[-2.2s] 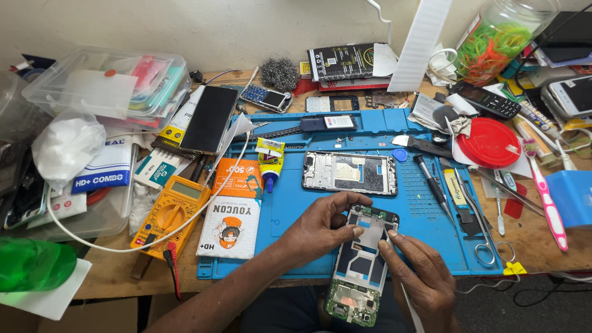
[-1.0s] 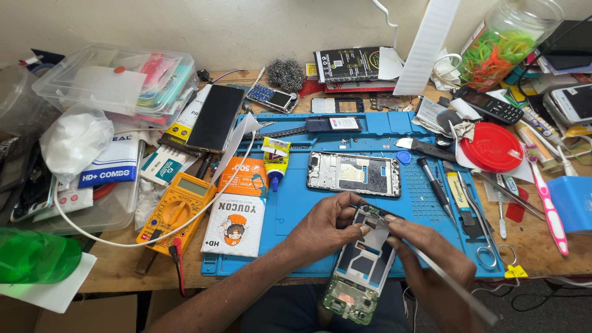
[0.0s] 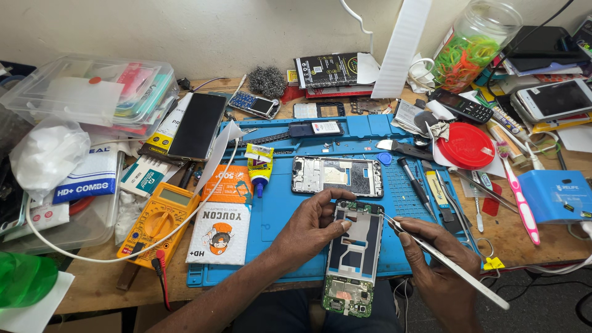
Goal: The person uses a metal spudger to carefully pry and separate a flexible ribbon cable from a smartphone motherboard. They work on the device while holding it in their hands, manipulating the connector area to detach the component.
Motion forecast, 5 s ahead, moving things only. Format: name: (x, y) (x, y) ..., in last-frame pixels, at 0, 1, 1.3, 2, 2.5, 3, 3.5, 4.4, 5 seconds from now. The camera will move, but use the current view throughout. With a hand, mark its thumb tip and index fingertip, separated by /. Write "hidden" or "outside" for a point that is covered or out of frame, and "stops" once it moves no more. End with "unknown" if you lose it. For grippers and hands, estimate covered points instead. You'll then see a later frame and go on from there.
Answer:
phone frame with green motherboard: (353, 258) (352, 262) (352, 262) (353, 263) (352, 264) (348, 253) (345, 245) stops
long metal tweezers: (446, 262) (450, 232) (448, 233) (414, 256) (380, 255) (421, 209) (416, 188) (396, 206) (402, 202)
small green circuit board: (360, 207) (362, 210) (360, 211) (362, 223) (362, 220) (362, 206) (362, 196) (354, 191) (360, 191)
left hand: (349, 225)/(353, 200) (350, 227)/(355, 203) (350, 227)/(355, 202) (349, 228)/(354, 202) (350, 229)/(356, 204) (349, 215)/(353, 193) (349, 213)/(349, 185) (341, 191)/(340, 194) (328, 194)/(326, 189)
right hand: (402, 237)/(404, 223) (420, 226)/(410, 218) (423, 226)/(411, 216) (387, 244)/(394, 224) (378, 242)/(385, 225) (386, 216)/(389, 210) (382, 202)/(383, 199) (372, 205)/(372, 192) (378, 202)/(381, 193)

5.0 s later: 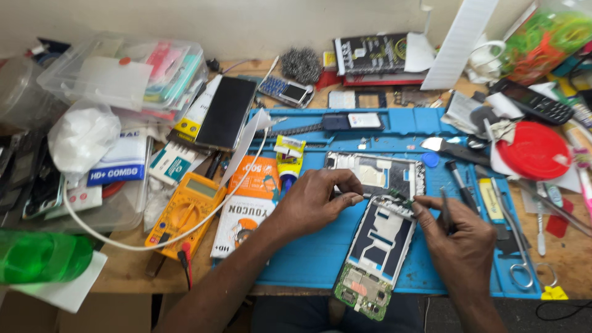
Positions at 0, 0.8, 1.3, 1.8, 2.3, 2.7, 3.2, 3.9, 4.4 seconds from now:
phone frame with green motherboard: (376, 256) (382, 258) (361, 254) (357, 254) (352, 253) (344, 252) (337, 250) stops
long metal tweezers: (447, 213) (457, 210) (474, 252) (467, 236) (481, 257) (408, 232) (390, 227) stops
small green circuit board: (400, 199) (404, 205) (421, 239) (416, 233) (410, 239) hidden hidden hidden hidden
left hand: (361, 199)/(359, 192) (382, 320)/(354, 237) (336, 310)/(322, 224) (338, 306)/(321, 235) (316, 291)/(313, 237) (313, 290)/(314, 237) stops
right hand: (418, 210)/(422, 200) (422, 210)/(426, 199) (440, 249)/(441, 234) (435, 242)/(435, 232) (520, 237)/(468, 231) (355, 237)/(352, 222) (346, 234)/(341, 225) stops

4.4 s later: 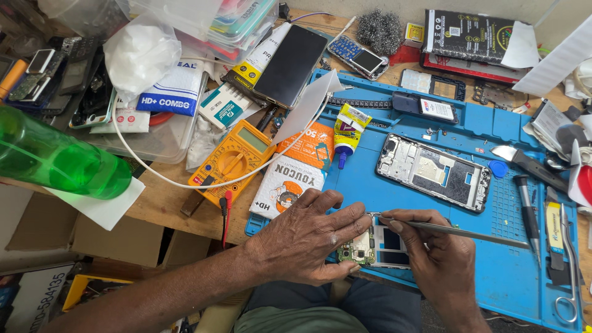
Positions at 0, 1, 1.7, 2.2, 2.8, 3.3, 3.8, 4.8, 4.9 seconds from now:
long metal tweezers: (451, 231) (448, 227) (450, 224) (450, 222) (445, 217) (448, 198) (448, 203) stops
right hand: (397, 227)/(396, 216) (396, 224)/(394, 213) (396, 223)/(396, 214) (396, 222)/(395, 213) (394, 220)/(397, 211) (400, 210)/(400, 202) (398, 213)/(399, 203) stops

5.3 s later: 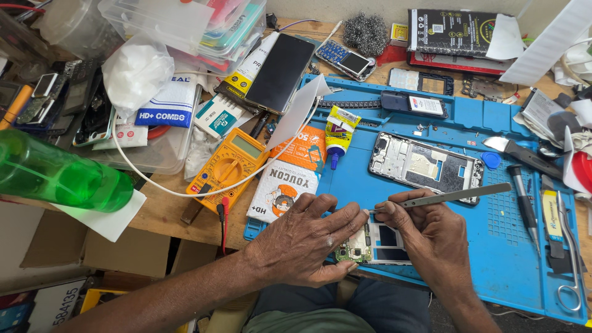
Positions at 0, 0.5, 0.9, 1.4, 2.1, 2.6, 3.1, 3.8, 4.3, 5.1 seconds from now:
phone frame with green motherboard: (388, 240) (387, 238) (384, 240) (382, 241) (383, 240) (384, 229) (383, 224) stops
long metal tweezers: (442, 198) (449, 249) (391, 240) (397, 233) (394, 236) (467, 190) (447, 179) (442, 172) stops
left hand: (351, 267)/(359, 215) (348, 267)/(358, 215) (347, 267)/(356, 213) (333, 252)/(362, 203) (339, 250)/(362, 205) (338, 224)/(368, 191) (358, 243)/(363, 195) stops
right hand: (391, 211)/(391, 202) (401, 217)/(392, 197) (394, 232)/(376, 209) (402, 223)/(388, 207) (393, 223)/(386, 207) (411, 199)/(404, 185) (400, 192)/(394, 183) (397, 190)/(392, 186) (400, 188)/(396, 186) (398, 192)/(391, 185)

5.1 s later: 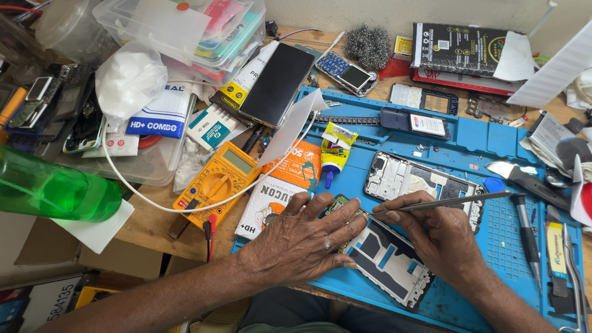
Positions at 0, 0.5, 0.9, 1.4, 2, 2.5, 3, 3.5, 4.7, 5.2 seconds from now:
long metal tweezers: (442, 203) (441, 200) (441, 198) (440, 198) (437, 196) (439, 194) (438, 192) (462, 204) (379, 209) (373, 209)
right hand: (393, 218)/(387, 210) (392, 217)/(385, 210) (392, 215)/(385, 208) (392, 217)/(388, 208) (391, 215)/(386, 207) (391, 213)/(391, 202) (394, 211)/(390, 202) (413, 207)/(401, 207) (394, 223)/(375, 210) (392, 224)/(380, 211)

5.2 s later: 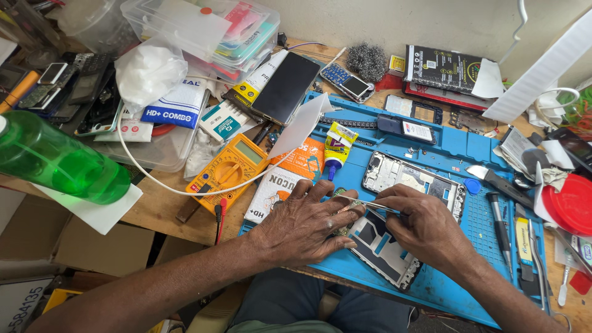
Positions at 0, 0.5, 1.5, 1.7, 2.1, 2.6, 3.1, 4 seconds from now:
phone frame with green motherboard: (377, 241) (380, 238) (391, 240) stops
long metal tweezers: (370, 203) (560, 214) (460, 256) (462, 256) (459, 260) (458, 261) (456, 259) (461, 259)
small green circuit board: hidden (446, 247) (439, 259) (439, 254) (436, 256) (432, 258) (430, 257) (433, 252)
left hand: (353, 248)/(358, 211) (356, 250)/(366, 202) (412, 217)/(425, 210) (409, 215)/(422, 205) (419, 232)/(430, 223) (415, 230)/(429, 220) (415, 226)/(420, 222) (407, 239)/(435, 237)
right hand: (387, 218)/(376, 206) (528, 221)/(501, 217) (432, 275)/(434, 264) (433, 275)/(442, 248) stops

